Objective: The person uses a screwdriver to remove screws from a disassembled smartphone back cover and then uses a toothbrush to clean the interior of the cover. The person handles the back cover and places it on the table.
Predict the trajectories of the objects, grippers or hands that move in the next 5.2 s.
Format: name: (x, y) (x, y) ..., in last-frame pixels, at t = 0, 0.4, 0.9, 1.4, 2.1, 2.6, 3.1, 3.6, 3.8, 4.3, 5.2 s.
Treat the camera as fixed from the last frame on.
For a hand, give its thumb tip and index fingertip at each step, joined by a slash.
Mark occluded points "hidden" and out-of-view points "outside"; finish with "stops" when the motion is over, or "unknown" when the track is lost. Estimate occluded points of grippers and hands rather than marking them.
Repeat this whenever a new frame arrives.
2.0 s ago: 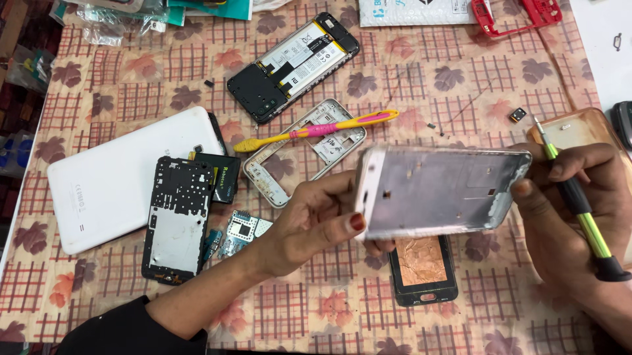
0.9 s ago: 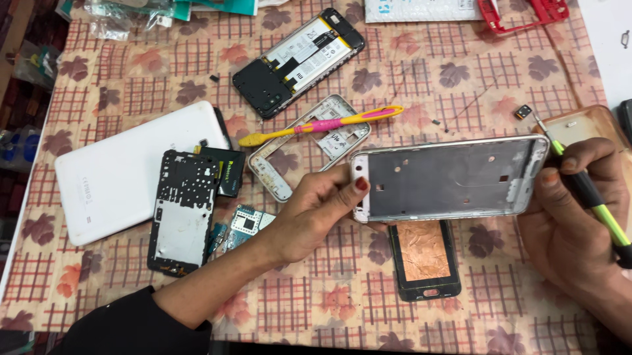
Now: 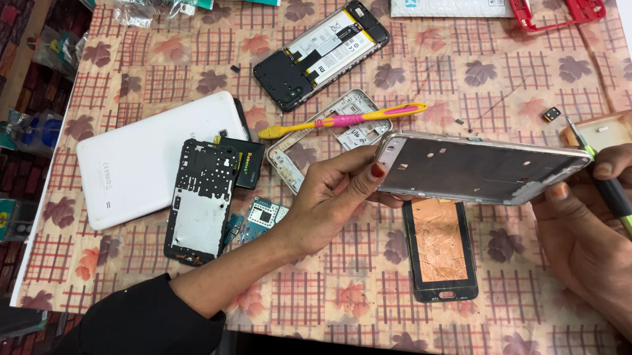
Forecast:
silver phone back cover frame: (476, 171) (469, 171) (467, 204) (462, 237) (442, 172) (438, 172) (441, 165) (422, 288) (430, 275) (395, 178) (445, 233)
black and green screwdriver: (612, 189) (603, 191) (613, 206) (614, 202) (571, 223) (567, 225) (569, 226) (520, 327) (509, 348) (516, 303) (571, 250)
left hand: (378, 169)/(404, 151) (376, 167)/(406, 152) (353, 209)/(387, 220) (370, 258)/(429, 183) (393, 218)/(395, 176) (395, 219)/(394, 176) (399, 216)/(400, 177) (403, 220)/(414, 204) (409, 243)/(429, 229) (390, 195)/(397, 209) (418, 248)/(413, 173)
right hand: (560, 188)/(592, 179) (555, 191)/(582, 176) (548, 202)/(578, 199) (601, 255)/(609, 217) (516, 231)/(541, 194) (509, 235)/(533, 196) (515, 240)/(539, 206) (504, 331)/(490, 311) (498, 334)/(486, 313) (465, 302)/(493, 278) (513, 241)/(549, 208)

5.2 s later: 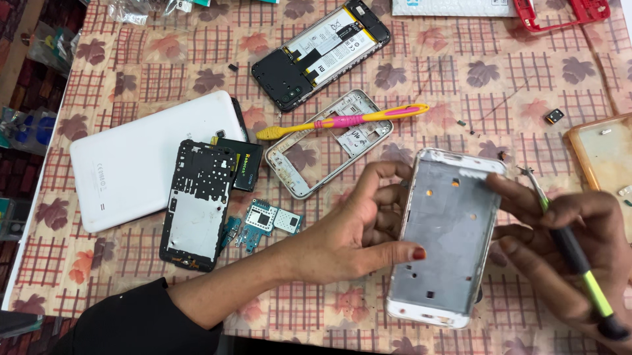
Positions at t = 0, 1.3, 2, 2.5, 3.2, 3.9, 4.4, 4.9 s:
silver phone back cover frame: (445, 237) (447, 212) (455, 223) (455, 209) (452, 212) (447, 216) (535, 152) (525, 157)
black and green screwdriver: (572, 254) (481, 314) (476, 306) (490, 294) (475, 292) (474, 295) (546, 272) outside
left hand: (418, 252)/(412, 176) (375, 193)/(386, 173) (278, 96)/(281, 85) (348, 170)/(355, 174) (367, 201)/(374, 194) (366, 201)/(375, 192) (368, 202)/(376, 192) (370, 206)/(379, 196)
right hand: (513, 245)/(550, 212) (468, 304)/(475, 286) (474, 316)/(467, 301) (477, 306)/(478, 284) (480, 307)/(474, 289) (476, 312)/(466, 288) (567, 198)/(567, 190) (541, 201)/(573, 146)

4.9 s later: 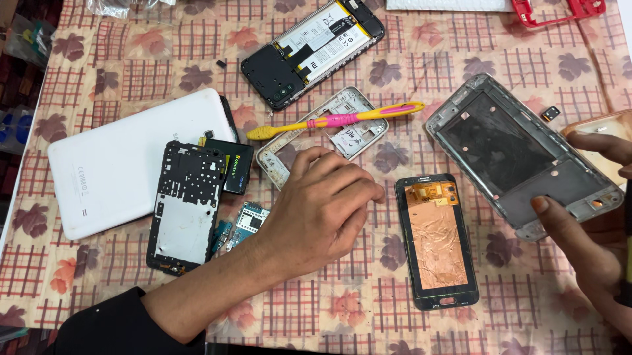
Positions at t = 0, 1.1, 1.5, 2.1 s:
silver phone back cover frame: (521, 156) (469, 177) (473, 253) (451, 273)
black and green screwdriver: (628, 247) (586, 227) outside (603, 243)
left hand: (365, 207)/(374, 197) (370, 210)/(386, 195) (360, 193)/(402, 163) (398, 311)/(409, 260)
right hand: (537, 201)/(570, 145) (529, 209)/(567, 179) (553, 238)/(605, 211) (544, 228)/(567, 197)

